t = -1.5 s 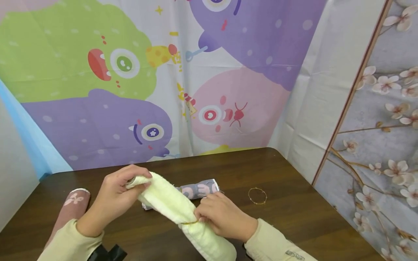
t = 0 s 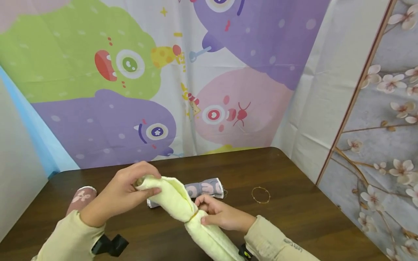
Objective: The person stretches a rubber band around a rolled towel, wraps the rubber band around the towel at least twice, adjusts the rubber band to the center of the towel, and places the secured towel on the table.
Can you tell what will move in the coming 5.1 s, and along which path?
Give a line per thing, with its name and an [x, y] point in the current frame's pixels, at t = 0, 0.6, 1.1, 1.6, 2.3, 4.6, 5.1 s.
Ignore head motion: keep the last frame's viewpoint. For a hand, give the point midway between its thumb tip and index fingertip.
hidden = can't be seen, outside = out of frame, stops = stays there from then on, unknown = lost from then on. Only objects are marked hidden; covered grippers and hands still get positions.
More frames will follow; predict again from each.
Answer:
pale yellow rolled towel: [193, 217] [184, 224] [174, 209] [169, 200] [183, 209] stops
tan rubber band: [193, 216] [181, 223] [171, 206] [167, 199] [181, 209] stops
pink floral rolled towel: [79, 203] [79, 203] [79, 203] [79, 203] [79, 203] [69, 217] [74, 212]
left hand: [163, 181] [167, 180] [151, 167] [134, 168] [141, 199] [88, 203] unknown
right hand: [194, 210] [186, 214] [185, 212] [201, 209] [222, 199] [269, 206] [266, 197]

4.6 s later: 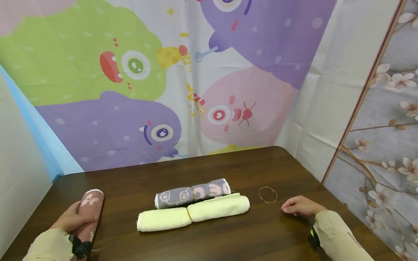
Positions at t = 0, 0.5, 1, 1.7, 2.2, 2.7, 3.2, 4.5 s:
pink floral rolled towel: [85, 223] [91, 220] [99, 215] [123, 201] [153, 204] [168, 214] [178, 207] [177, 207]
tan rubber band: [268, 194] [268, 194] [268, 194] [266, 194] [250, 185] [234, 181] [218, 176] [204, 172]
right hand: [276, 206] [273, 197] [270, 198] [268, 198] [251, 174] [235, 170] [221, 165] [203, 167]

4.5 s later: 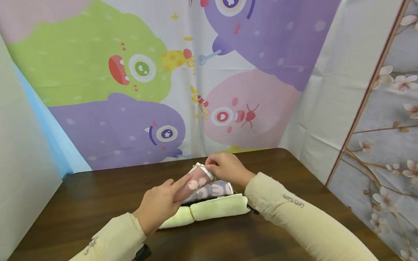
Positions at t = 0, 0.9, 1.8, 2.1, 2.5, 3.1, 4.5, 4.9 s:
pink floral rolled towel: [175, 197] [176, 206] [182, 200] [182, 202] [182, 199] [180, 196] [187, 211] [191, 215]
tan rubber band: [206, 171] [196, 171] [205, 162] [198, 162] [197, 162] [196, 167] [208, 179] [215, 189]
left hand: [185, 184] [186, 177] [187, 173] [188, 171] [187, 168] [178, 160] [192, 179] [200, 188]
right hand: [205, 167] [197, 173] [208, 157] [205, 162] [207, 165] [205, 176] [214, 173] [216, 182]

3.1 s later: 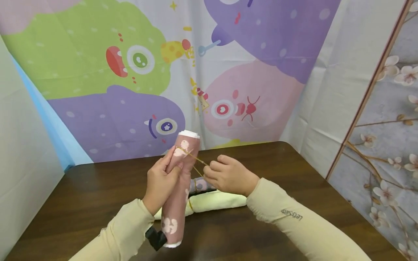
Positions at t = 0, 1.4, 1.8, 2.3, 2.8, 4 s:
pink floral rolled towel: [179, 189] [185, 204] [189, 208] [191, 208] [205, 205] [194, 192]
tan rubber band: [194, 161] [206, 172] [214, 182] [220, 186] [220, 187] [190, 158]
left hand: [177, 154] [190, 172] [199, 182] [207, 187] [220, 193] [185, 163]
right hand: [203, 170] [213, 167] [215, 176] [215, 182] [213, 191] [200, 180]

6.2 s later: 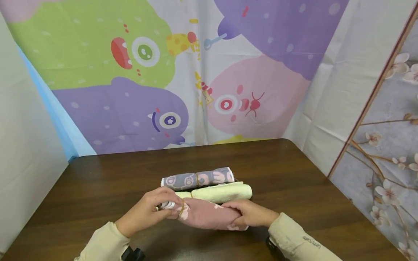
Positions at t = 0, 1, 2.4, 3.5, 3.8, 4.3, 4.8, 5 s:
pink floral rolled towel: [206, 215] [207, 215] [200, 207] [201, 219] [201, 221] [193, 213] [196, 209] [202, 208]
tan rubber band: [182, 209] [188, 203] [197, 203] [184, 201] [182, 202] [188, 210] [198, 211] [203, 204]
left hand: [178, 205] [188, 190] [182, 185] [184, 188] [183, 188] [178, 185] [177, 180] [181, 181]
right hand: [221, 212] [187, 196] [196, 201] [185, 197] [183, 198] [190, 205] [202, 208] [205, 199]

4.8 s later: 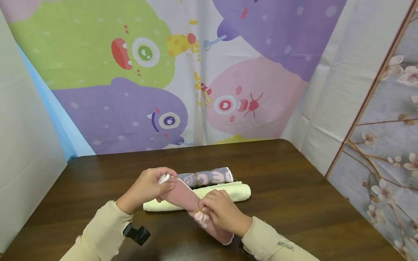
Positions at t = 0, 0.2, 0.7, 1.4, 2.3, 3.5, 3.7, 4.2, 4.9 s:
pink floral rolled towel: [195, 208] [201, 207] [205, 207] [198, 214] [195, 210] [200, 213] [199, 220] [192, 218] [188, 204]
tan rubber band: [197, 210] [203, 203] [202, 204] [191, 212] [197, 212] [199, 213] [196, 221] [191, 223] hidden
left hand: [176, 179] [181, 180] [188, 187] [183, 183] [170, 173] [186, 185] [186, 189] [189, 191] [186, 193]
right hand: [201, 207] [204, 198] [201, 190] [195, 204] [206, 212] [201, 200] [199, 208] [192, 215] [194, 211]

